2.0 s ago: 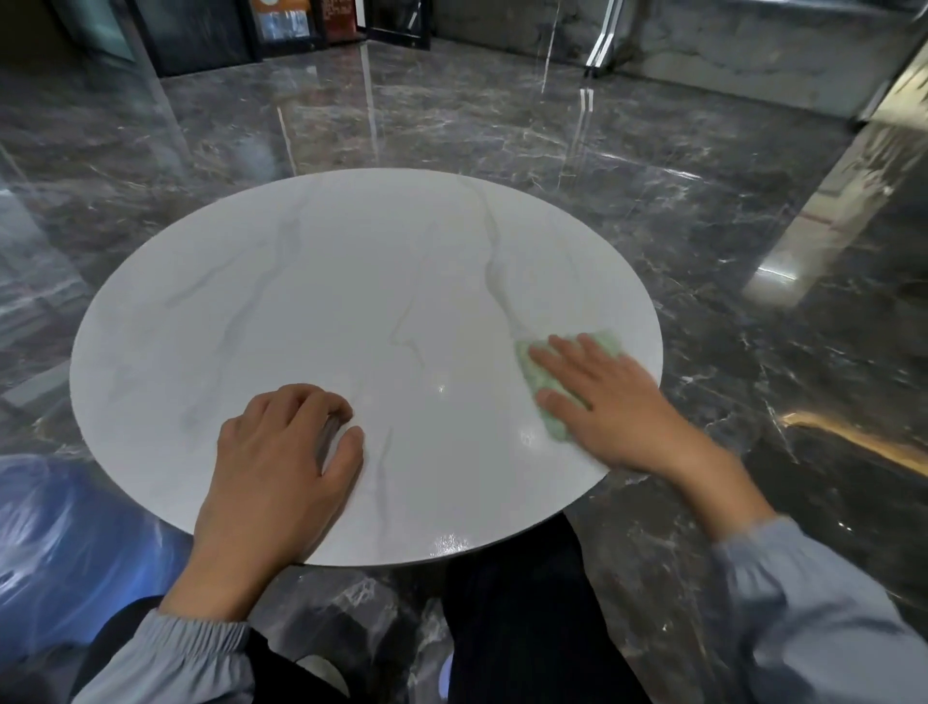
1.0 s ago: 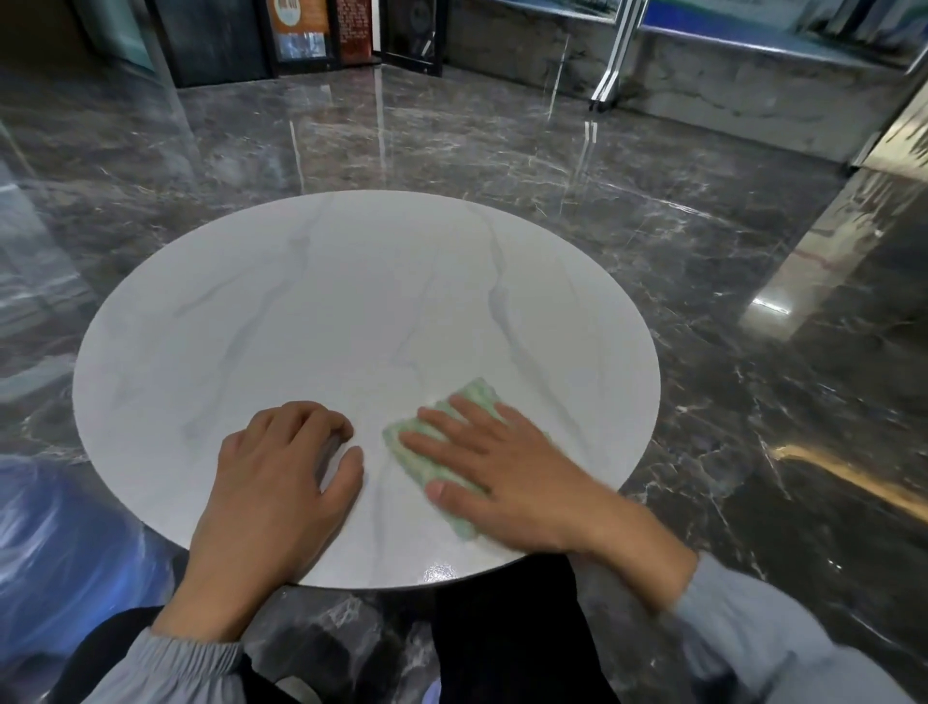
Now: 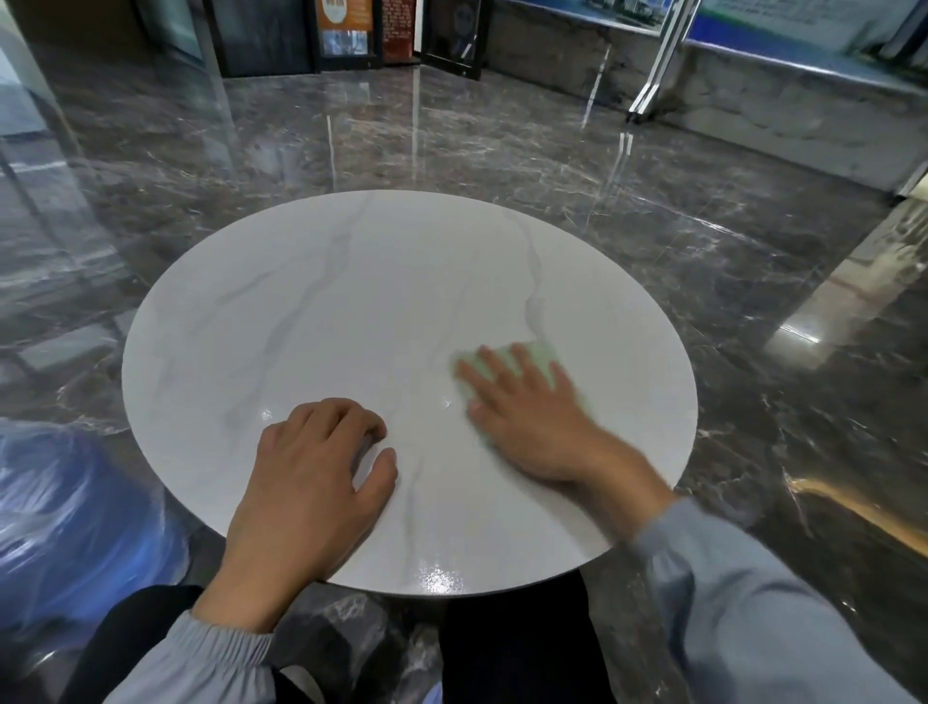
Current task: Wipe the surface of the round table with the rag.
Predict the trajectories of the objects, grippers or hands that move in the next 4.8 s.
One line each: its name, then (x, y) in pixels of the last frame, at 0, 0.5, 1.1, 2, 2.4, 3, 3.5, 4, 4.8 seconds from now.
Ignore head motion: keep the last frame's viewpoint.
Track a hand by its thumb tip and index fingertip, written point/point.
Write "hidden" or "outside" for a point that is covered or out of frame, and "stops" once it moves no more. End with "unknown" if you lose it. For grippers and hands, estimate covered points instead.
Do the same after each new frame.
light green rag: (510, 383) (640, 356) (643, 358) (489, 354) (614, 328) (510, 335) (565, 313) (543, 308) (566, 302)
left hand: (379, 457)/(375, 445) (380, 458)/(376, 445) (381, 456)/(377, 443) (380, 459)/(376, 446) (380, 459)/(374, 443) (379, 458)/(374, 442) (380, 456)/(375, 443) (381, 457)/(377, 444) (377, 402)/(376, 396)
right hand: (473, 399)/(461, 355) (605, 352)/(606, 325) (617, 361)/(617, 332) (452, 370)/(442, 330) (584, 327)/(587, 304) (489, 344)/(478, 313) (536, 313)/(531, 286) (523, 309)/(518, 285) (540, 302)/(540, 281)

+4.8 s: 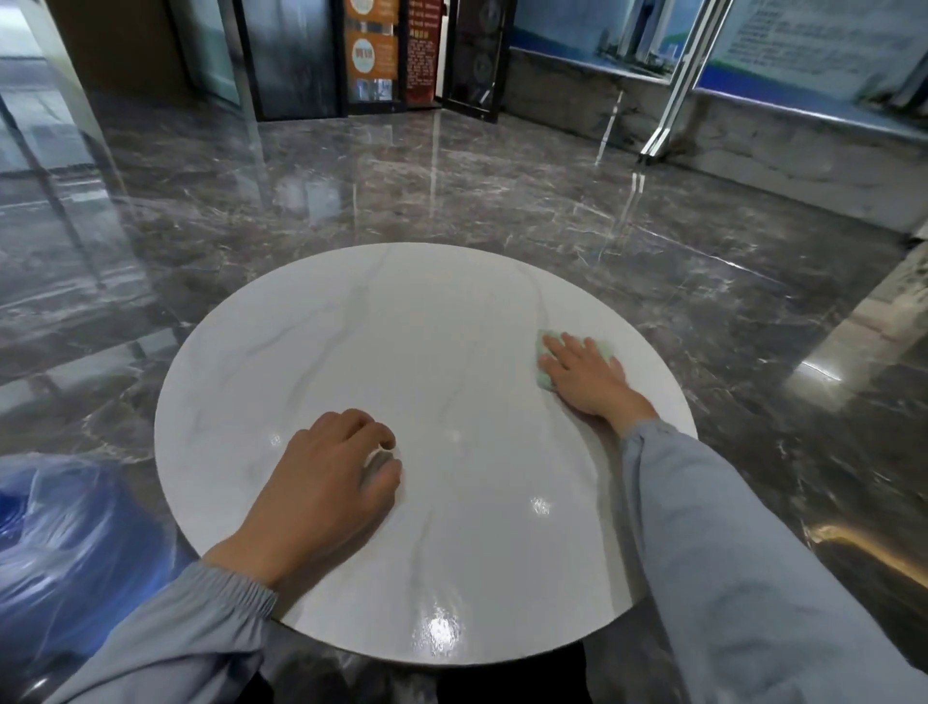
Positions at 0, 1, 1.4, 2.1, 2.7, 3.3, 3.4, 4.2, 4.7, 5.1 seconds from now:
light green rag: (573, 360) (603, 338) (425, 350) (446, 313) (604, 322) (373, 313) (428, 307) (356, 345) (347, 502) (325, 465)
left hand: (389, 464)/(388, 456) (398, 472)/(387, 454) (397, 471)/(386, 454) (397, 470)/(387, 454) (397, 472)/(388, 454) (401, 471)/(390, 454) (401, 472)/(392, 450) (387, 460)/(382, 458) (252, 468)/(248, 469) (231, 456)/(246, 465)
right hand: (548, 360)/(548, 338) (573, 332)/(574, 317) (407, 361)/(397, 335) (415, 321)/(411, 300) (578, 316)/(582, 307) (351, 324)/(346, 305) (406, 311)/(404, 291) (324, 361)/(316, 333) (323, 560)/(288, 508) (281, 491)/(267, 444)

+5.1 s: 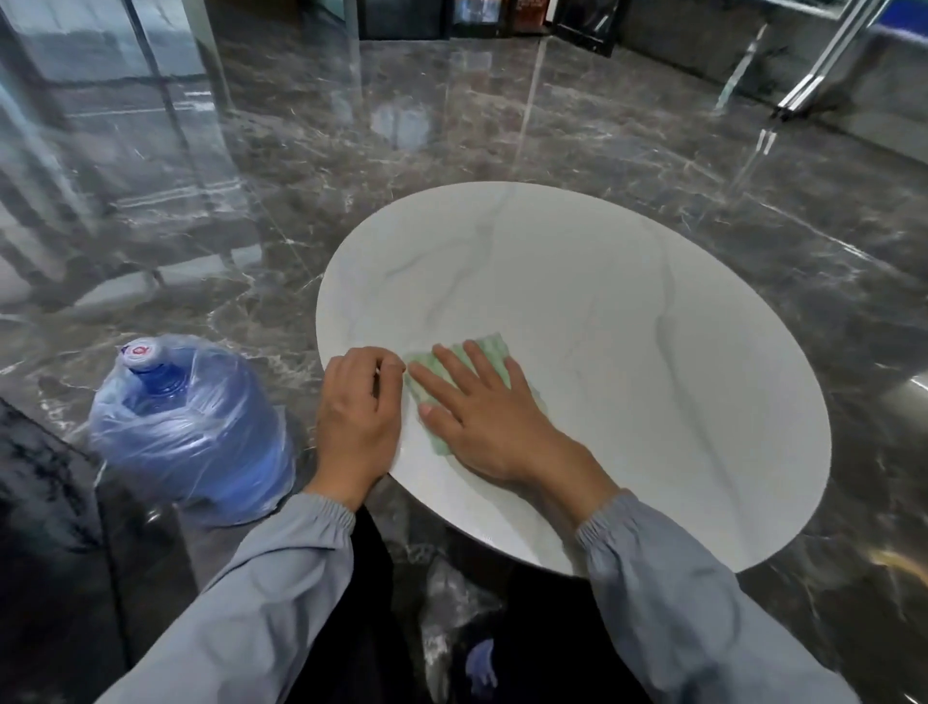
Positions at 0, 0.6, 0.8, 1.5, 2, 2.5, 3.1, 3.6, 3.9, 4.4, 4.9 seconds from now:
light green rag: (464, 388) (457, 421) (467, 445) (491, 478) (474, 435) (478, 428) (472, 446) (449, 406) (460, 440) (452, 449) (432, 446)
left hand: (386, 365)/(396, 375) (380, 366)/(394, 378) (375, 362)/(391, 376) (370, 365)/(383, 384) (378, 368)/(386, 388) (386, 384)/(378, 358) (383, 375)/(379, 354) (367, 367)/(384, 355) (354, 364)/(360, 338) (327, 319)/(320, 301) (314, 313)/(309, 297)
right hand: (427, 403)/(414, 360) (414, 441)/(401, 390) (423, 473)/(407, 417) (451, 515)/(433, 450) (437, 454)/(421, 402) (436, 449)/(426, 394) (429, 471)/(416, 413) (408, 425)/(398, 375) (425, 465)/(405, 411) (420, 483)/(399, 426) (392, 499)/(374, 433)

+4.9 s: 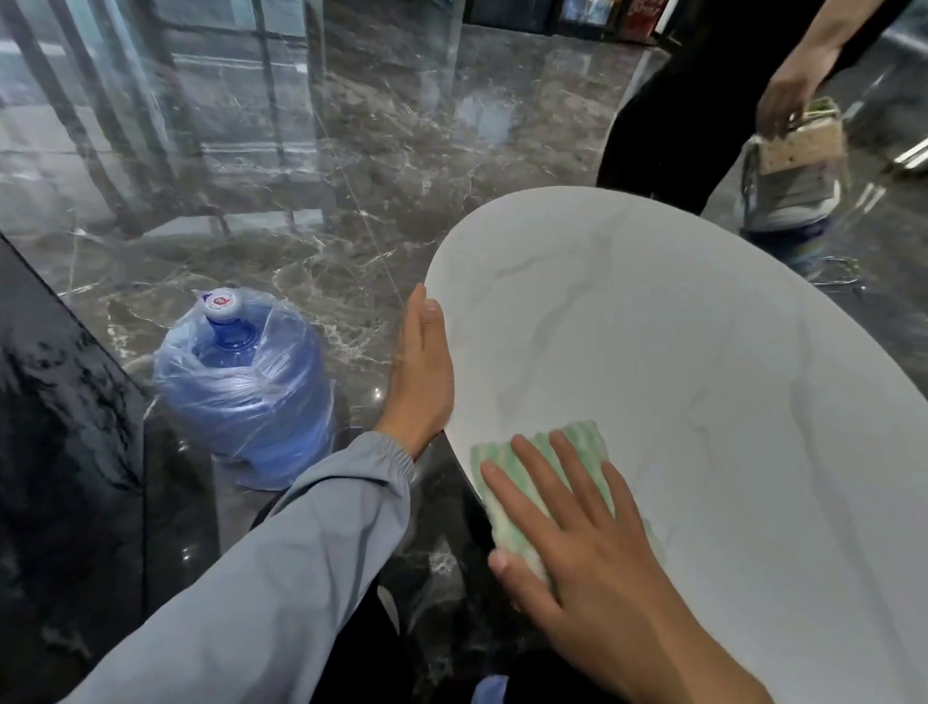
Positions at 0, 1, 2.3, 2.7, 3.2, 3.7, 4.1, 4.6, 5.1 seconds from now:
light green rag: (551, 491) (550, 465) (506, 431) (472, 316) (468, 319) (537, 468) (529, 407) (640, 505) (617, 411)
left hand: (428, 303)/(419, 282) (425, 301)/(432, 280) (403, 310)/(439, 288) (394, 310)/(426, 292) (393, 313)/(423, 301) (398, 309)/(435, 305) (438, 300)/(450, 302) (493, 307)/(469, 287) (492, 305)/(464, 285)
right hand: (495, 542)/(484, 458) (506, 477)/(492, 410) (471, 458)/(449, 398) (437, 323)/(428, 283) (430, 324)/(419, 284) (496, 502)/(470, 438) (487, 422)/(471, 366) (595, 518)/(578, 449) (584, 425)/(570, 373)

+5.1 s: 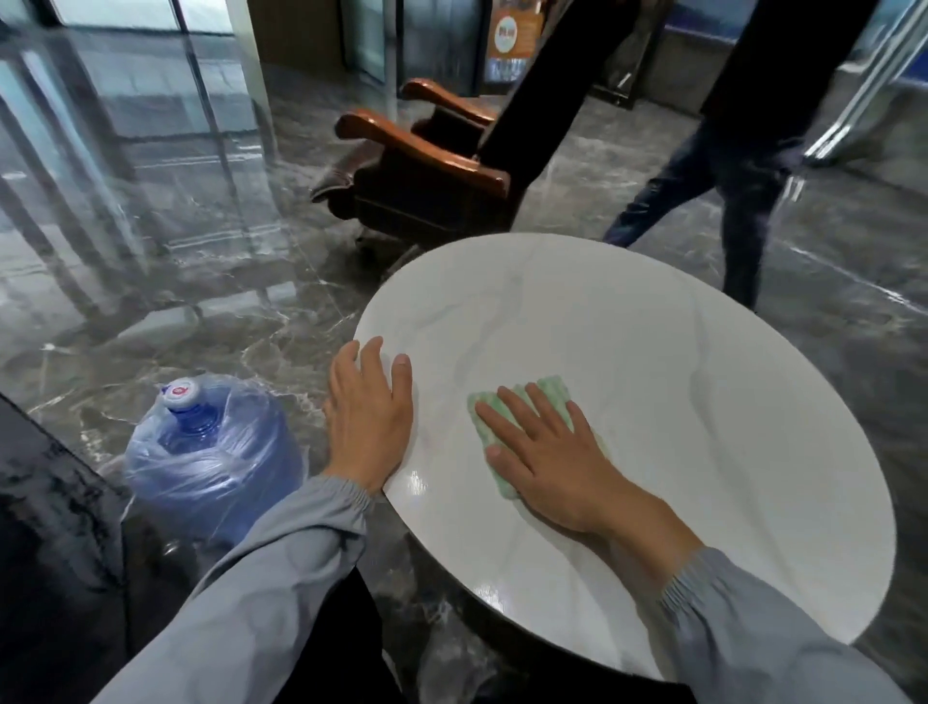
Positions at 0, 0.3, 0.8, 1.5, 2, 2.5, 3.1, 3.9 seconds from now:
light green rag: (525, 428) (483, 385) (410, 359) (441, 293) (532, 303) (465, 311) (447, 279) (465, 262)
left hand: (399, 357)/(381, 343) (388, 361)/(359, 338) (374, 358)/(349, 333) (383, 365)/(358, 339) (408, 371)/(389, 355) (413, 378)/(390, 359) (464, 355)/(464, 344) (465, 356)/(469, 339)
right hand: (497, 446)/(482, 402) (453, 397)/(440, 361) (389, 382)/(368, 355) (420, 301)/(410, 278) (507, 309)/(505, 287) (443, 318)/(435, 292) (424, 287)/(411, 265) (448, 263)/(441, 247)

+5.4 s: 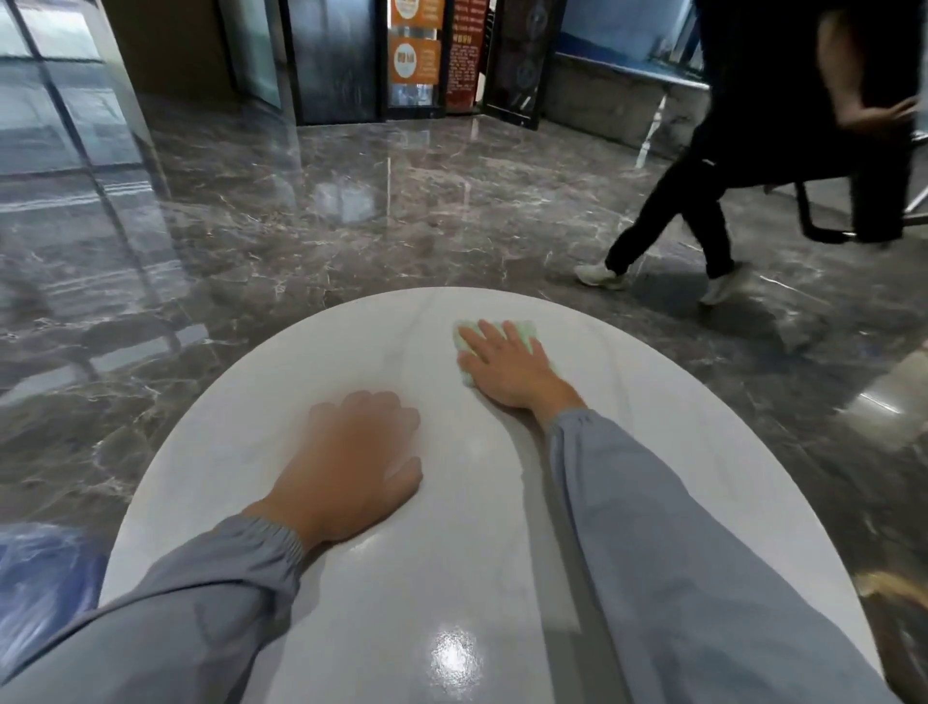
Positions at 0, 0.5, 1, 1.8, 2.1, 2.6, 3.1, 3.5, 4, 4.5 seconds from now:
light green rag: (494, 348) (576, 318) (502, 298) (337, 315) (509, 298) (663, 370) (774, 489) (828, 631) outside outside
left hand: (415, 460)/(411, 429) (414, 459)/(410, 427) (415, 456)/(410, 426) (418, 454)/(410, 424) (415, 456)/(409, 427) (415, 461)/(412, 426) (417, 468)/(414, 447) (439, 616)/(433, 595) outside outside
right hand: (466, 354)/(465, 330) (549, 317)/(551, 303) (477, 301)/(476, 288) (312, 316)/(315, 318) (487, 288)/(494, 290) (654, 358)/(674, 352) (766, 476)/(798, 465) (828, 628)/(882, 619) outside outside

